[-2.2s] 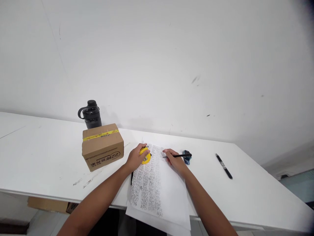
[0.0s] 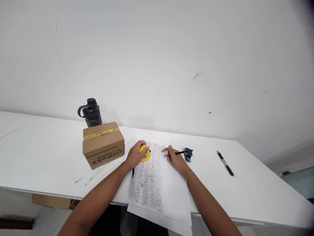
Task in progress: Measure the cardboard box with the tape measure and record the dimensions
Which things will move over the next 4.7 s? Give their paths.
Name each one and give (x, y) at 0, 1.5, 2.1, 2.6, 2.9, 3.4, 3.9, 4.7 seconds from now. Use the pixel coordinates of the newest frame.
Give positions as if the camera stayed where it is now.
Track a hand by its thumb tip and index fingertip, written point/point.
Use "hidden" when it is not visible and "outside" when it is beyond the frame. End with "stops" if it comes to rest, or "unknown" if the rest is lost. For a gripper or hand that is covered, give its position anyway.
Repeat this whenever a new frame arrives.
yellow tape measure: (145, 153) (145, 153) (145, 153) (145, 153) (145, 153) (145, 153) (145, 159) (95, 164)
slim black pen: (179, 153) (156, 161) (152, 164) (159, 156) (160, 152) (164, 148) (160, 151) (160, 151)
left hand: (147, 147)/(146, 146) (147, 147)/(146, 145) (147, 146)/(146, 144) (147, 146)/(146, 145) (147, 146)/(146, 145) (147, 146)/(146, 145) (149, 156)/(146, 146) (91, 149)/(80, 143)
right hand: (169, 146)/(162, 152) (160, 159)/(160, 148) (153, 172)/(153, 151) (166, 154)/(163, 150) (168, 154)/(168, 155) (168, 154)/(171, 157) (163, 155)/(165, 151) (92, 174)/(98, 157)

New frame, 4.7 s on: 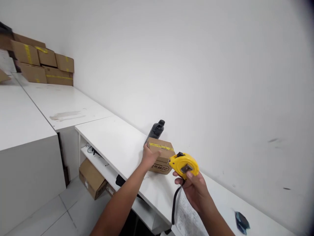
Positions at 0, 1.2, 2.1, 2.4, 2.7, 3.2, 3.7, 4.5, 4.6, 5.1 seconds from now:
yellow tape measure: (184, 165) (166, 144) (184, 164) (193, 169) (188, 160) (167, 145) (169, 142) (168, 143) (169, 143) (195, 177)
small cardboard box with yellow tape: (160, 156) (163, 168) (162, 164) (163, 163) (163, 162) (171, 167) (169, 165) (169, 166) (169, 166) (168, 163)
left hand: (162, 151)/(150, 142) (162, 155)/(158, 146) (162, 153)/(157, 145) (162, 152)/(158, 144) (162, 152)/(157, 144) (169, 165)/(155, 153) (167, 148)/(162, 142) (165, 149)/(164, 148) stops
right hand: (188, 171)/(183, 161) (162, 146)/(163, 143) (180, 167)/(187, 170) (191, 173)/(194, 163) (184, 165)/(186, 154) (166, 146)/(170, 136) (168, 143)/(171, 136) (166, 146)/(166, 137) (167, 146)/(167, 138) (195, 181)/(194, 170)

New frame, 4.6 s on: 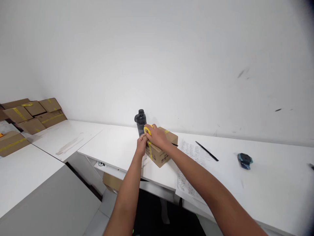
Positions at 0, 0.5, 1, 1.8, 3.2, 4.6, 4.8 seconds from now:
yellow tape measure: (148, 130) (174, 148) (157, 136) (142, 138) (169, 140) (159, 141) (234, 201)
small cardboard box with yellow tape: (161, 147) (161, 145) (160, 148) (149, 159) (153, 154) (152, 154) (157, 143)
left hand: (148, 135)/(150, 135) (149, 136)/(150, 133) (148, 137)/(149, 133) (129, 156)/(128, 152) (141, 148)/(135, 140) (140, 148)/(134, 141) (148, 137)/(141, 132)
right hand: (147, 133)/(146, 126) (174, 150)/(173, 142) (156, 139)/(156, 131) (140, 141)/(141, 131) (172, 145)/(165, 136) (160, 150)/(161, 137) (224, 198)/(233, 187)

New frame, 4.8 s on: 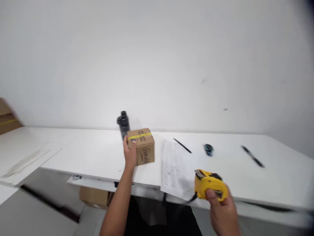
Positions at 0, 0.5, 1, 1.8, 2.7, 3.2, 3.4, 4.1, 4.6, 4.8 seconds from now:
yellow tape measure: (210, 186) (225, 199) (169, 143) (169, 145) (170, 149) stops
small cardboard box with yellow tape: (141, 146) (145, 133) stops
slim black pen: (183, 146) (183, 146) (182, 142) (195, 134) (194, 149) (198, 149) stops
left hand: (133, 140)/(125, 135) (213, 177)/(204, 162) (166, 136)/(169, 135) (167, 136)/(170, 140) (171, 139)/(173, 144) (173, 141)/(173, 146) (174, 142)/(175, 147) (169, 139)/(169, 144) (171, 141)/(171, 145) (171, 142)/(172, 145)
right hand: (203, 185)/(207, 175) (234, 198)/(217, 188) (187, 142)/(188, 142) (191, 142)/(192, 133) (186, 143)/(185, 142) (184, 143)/(187, 149) (184, 143)/(186, 149) (184, 144)/(187, 150) stops

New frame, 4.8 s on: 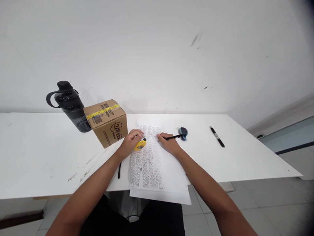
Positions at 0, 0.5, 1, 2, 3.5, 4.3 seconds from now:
slim black pen: (172, 137) (173, 137) (172, 136) (171, 135) (172, 139) (158, 137)
left hand: (142, 135)/(143, 139) (142, 136)/(142, 140) (140, 137)/(136, 132) (139, 136)/(135, 133) (138, 136)/(134, 134) (139, 138)/(138, 136)
right hand: (158, 135)/(160, 142) (159, 134)/(163, 141) (159, 134)/(163, 141) (160, 134)/(165, 140) (160, 132)/(160, 137) (146, 144)/(141, 136)

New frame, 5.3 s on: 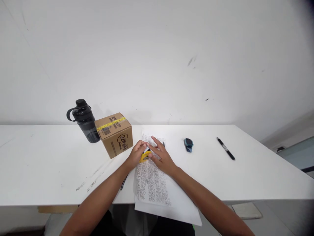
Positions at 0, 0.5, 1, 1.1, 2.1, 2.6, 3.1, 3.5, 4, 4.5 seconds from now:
yellow tape measure: (146, 155) (148, 155) (148, 158) (149, 157) (148, 158) (158, 144) (104, 131) (86, 141) (93, 142) (123, 139)
small cardboard box with yellow tape: (115, 134) (115, 134) (115, 134) (115, 134) (115, 134) (110, 141) (107, 151) (111, 160) (114, 158) (116, 153)
left hand: (147, 144)/(148, 146) (151, 146)/(151, 147) (152, 156)/(155, 154) (151, 156)/(155, 154) (134, 145)/(134, 140) (103, 149)/(109, 134) (88, 146)/(82, 135) (89, 154)/(92, 144) (86, 150)/(87, 143) (91, 148)/(92, 142)
right hand: (151, 154)/(147, 143) (153, 151)/(150, 144) (147, 163)/(145, 147) (147, 163)/(146, 146) (148, 162)/(147, 154) (156, 147)/(159, 139) (107, 137)/(102, 129) (91, 148)/(85, 140) (76, 139)/(78, 127) (110, 134)/(109, 125)

